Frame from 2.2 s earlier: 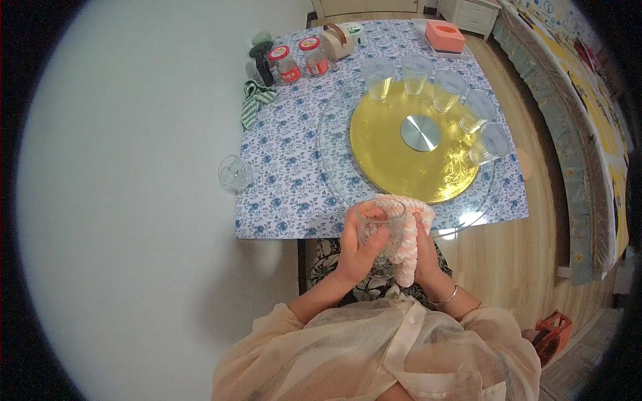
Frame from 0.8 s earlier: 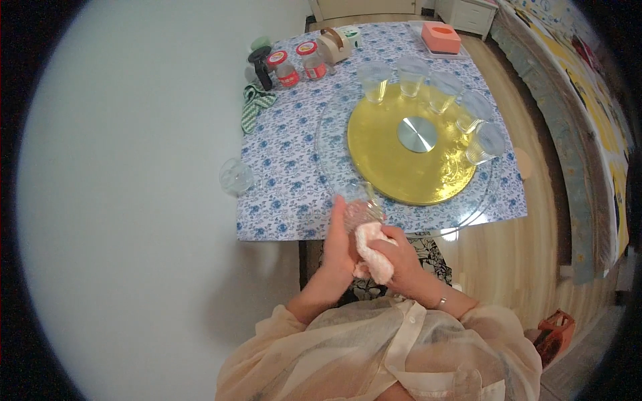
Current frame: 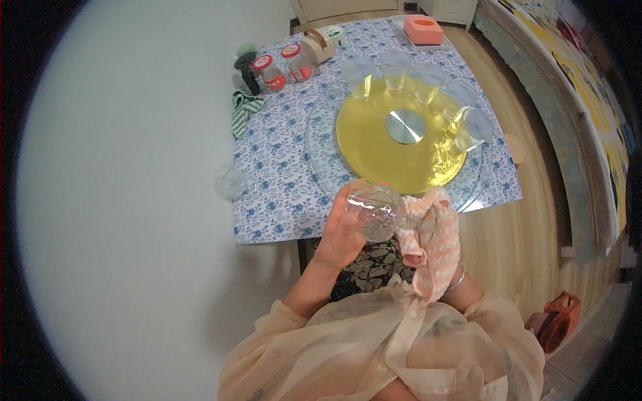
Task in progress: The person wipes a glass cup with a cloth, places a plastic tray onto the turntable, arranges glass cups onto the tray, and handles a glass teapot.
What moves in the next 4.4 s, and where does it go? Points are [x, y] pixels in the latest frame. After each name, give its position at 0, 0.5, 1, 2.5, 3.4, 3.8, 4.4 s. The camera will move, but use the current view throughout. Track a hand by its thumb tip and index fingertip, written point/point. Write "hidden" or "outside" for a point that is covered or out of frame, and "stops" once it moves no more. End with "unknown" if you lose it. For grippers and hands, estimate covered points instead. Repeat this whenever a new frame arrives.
clear stemmed glass goblet: [376, 213] [359, 210] [367, 205] [376, 231] [385, 215] [345, 128] [331, 94]
pink and white striped cloth: [431, 241] [410, 246] [411, 237] [396, 230] [434, 208] [385, 179] [362, 144]
left hand: [362, 215]/[366, 182] [326, 216]/[343, 174] [346, 196]/[366, 188] [395, 247]/[384, 209] [394, 237]/[386, 191] [367, 137]/[337, 114] [352, 100]/[324, 91]
right hand: [444, 200]/[404, 209] [400, 235]/[384, 231] [414, 225]/[400, 209] [395, 224]/[393, 207] [454, 163]/[431, 172] [386, 127]/[372, 131] [362, 99]/[353, 109]

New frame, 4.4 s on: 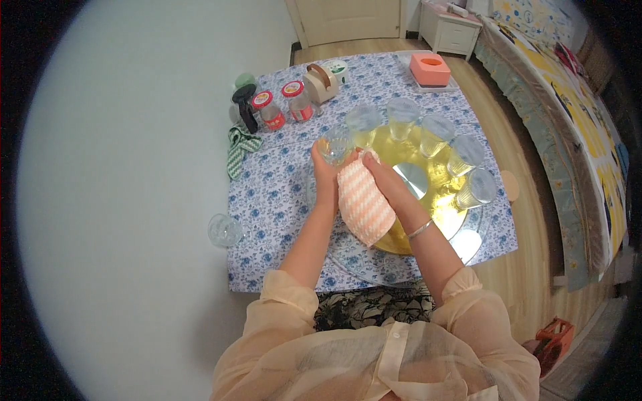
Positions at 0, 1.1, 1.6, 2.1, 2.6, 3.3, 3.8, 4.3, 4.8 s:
clear stemmed glass goblet: [226, 231] [226, 231] [226, 231] [225, 228] [288, 268] [345, 312] [355, 303] [345, 318] [349, 325]
pink and white striped cloth: [364, 200] [362, 200] [349, 237] [322, 269] [312, 275] [369, 329] [381, 318] [375, 329] [382, 319]
left hand: [357, 153]/[327, 139] [355, 154]/[325, 139] [279, 239]/[260, 238] [245, 221]/[217, 228] [312, 274]/[277, 251] [353, 313]/[360, 286] [370, 309]/[358, 274] [330, 294]/[375, 293] [345, 299]/[385, 291]
right hand: [368, 154]/[356, 161] [366, 155]/[357, 160] [363, 192]/[343, 193] [323, 230]/[310, 236] [321, 276]/[307, 242] [355, 308]/[362, 305] [387, 280]/[379, 284] [388, 289]/[375, 295] [408, 269]/[382, 283]

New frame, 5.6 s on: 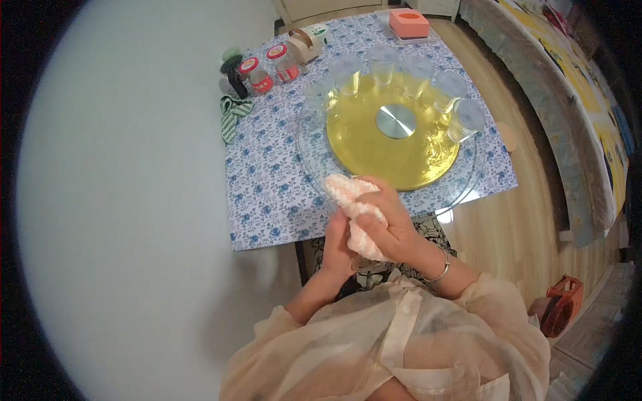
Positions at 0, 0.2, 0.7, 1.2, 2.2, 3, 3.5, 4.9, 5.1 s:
clear stemmed glass goblet: [352, 230] [354, 226] [322, 196] [330, 193] [341, 214] [345, 213] [336, 227] [360, 260] [370, 236]
pink and white striped cloth: [359, 213] [374, 204] [374, 218] [374, 227] [392, 246] [383, 250] [389, 222] [386, 253] [396, 240]
left hand: [338, 212]/[355, 196] [330, 214]/[352, 198] [298, 191]/[325, 186] [299, 194]/[332, 178] [307, 239]/[351, 190] [314, 223]/[348, 205] [323, 225]/[332, 206] [364, 255]/[378, 236] [381, 246]/[367, 218]
right hand: [362, 217]/[359, 192] [384, 178]/[368, 179] [379, 238]/[378, 213] [373, 232]/[372, 205] [395, 262]/[386, 231] [383, 270]/[375, 242] [389, 229]/[379, 222] [374, 239]/[381, 232] [384, 221]/[389, 215]

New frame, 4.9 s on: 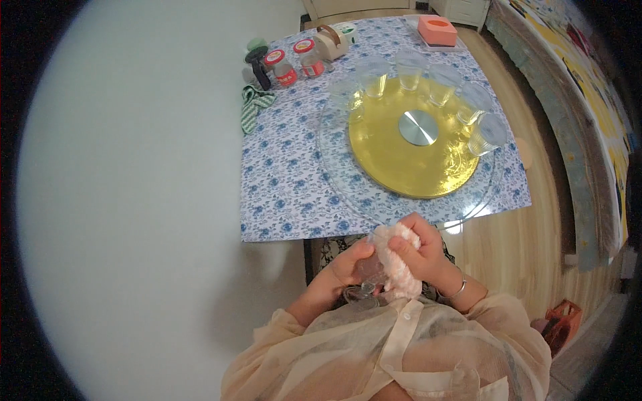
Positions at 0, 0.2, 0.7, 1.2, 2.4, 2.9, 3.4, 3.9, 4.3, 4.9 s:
clear stemmed glass goblet: [372, 263] [384, 239] [381, 249] [382, 230] [356, 211] [357, 216] [375, 230] [377, 235] [370, 223] [379, 214]
pink and white striped cloth: [399, 259] [410, 246] [410, 249] [413, 238] [379, 224] [389, 229] [389, 255] [388, 259] [398, 245] [399, 228]
left hand: [377, 258]/[392, 240] [393, 251]/[382, 221] [361, 236]/[403, 248] [367, 239]/[371, 209] [332, 191]/[350, 192] [338, 192]/[353, 195] [361, 202]/[374, 206] [366, 204]/[379, 208] [351, 197]/[368, 198] [363, 204]/[374, 185]
right hand: [389, 244]/[397, 237] [401, 226]/[406, 221] [406, 227]/[410, 222] [423, 194]/[411, 198] [380, 255]/[383, 217] [397, 248]/[394, 212] [391, 267]/[378, 250] [390, 263]/[380, 250] [398, 254]/[388, 225] [404, 211]/[397, 205]

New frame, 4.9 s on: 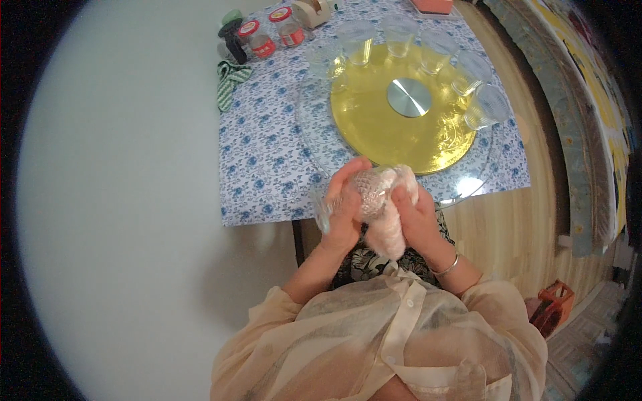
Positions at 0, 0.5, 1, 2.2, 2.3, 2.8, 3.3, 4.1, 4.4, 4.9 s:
clear stemmed glass goblet: [365, 195] [358, 186] [352, 186] [389, 71] [387, 70] [381, 71] [368, 81] [374, 73] stops
pink and white striped cloth: [388, 211] [378, 203] [374, 211] [381, 80] [379, 79] [375, 77] [370, 71] [382, 148] [407, 148] [396, 163]
left hand: [346, 184]/[360, 162] [333, 166]/[356, 165] [330, 165]/[348, 158] [360, 79]/[390, 69] [359, 81]/[391, 69] [358, 79]/[386, 67] [354, 87]/[382, 76] [366, 126]/[390, 130] [393, 125]/[408, 129] [441, 96]/[437, 74]
right hand: [394, 191]/[386, 183] [373, 192]/[375, 183] [365, 204]/[368, 190] [391, 94]/[392, 87] [391, 92]/[391, 85] [386, 92]/[386, 77] [376, 89]/[377, 67] [378, 157]/[387, 142] [398, 162]/[406, 144] [491, 129]/[490, 119]

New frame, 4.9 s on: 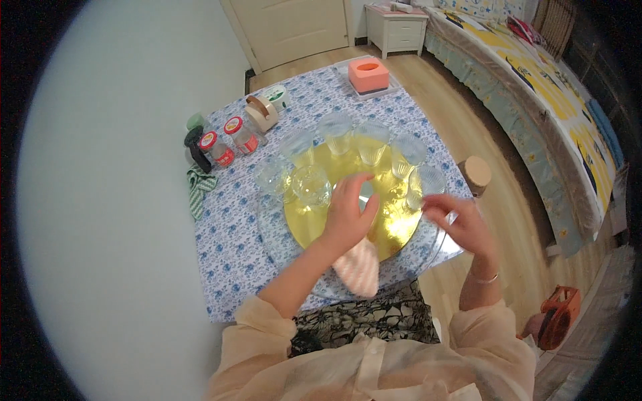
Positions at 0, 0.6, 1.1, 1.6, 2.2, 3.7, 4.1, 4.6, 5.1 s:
translucent plastic tray: [368, 87] [368, 87] [368, 87] [371, 88] [379, 93] [324, 126] [268, 265] [252, 303] [259, 300]
coral pink tissue box: [368, 74] [368, 74] [368, 74] [370, 75] [380, 83] [337, 109] [269, 275] [247, 311] [261, 306]
left hand: [375, 197]/[369, 176] [358, 109]/[356, 89] [366, 110]/[368, 87] [366, 116]/[369, 97] [366, 119]/[370, 100] [303, 183]/[281, 143] [261, 305]/[236, 286] [248, 326]/[228, 312] [264, 326]/[244, 305]
right hand: [426, 214]/[426, 202] [411, 117]/[410, 113] [402, 107]/[399, 98] [395, 104]/[389, 92] [399, 106]/[397, 104] [416, 151]/[414, 144] [355, 284]/[349, 279] [308, 316]/[303, 312] [314, 313]/[309, 309]

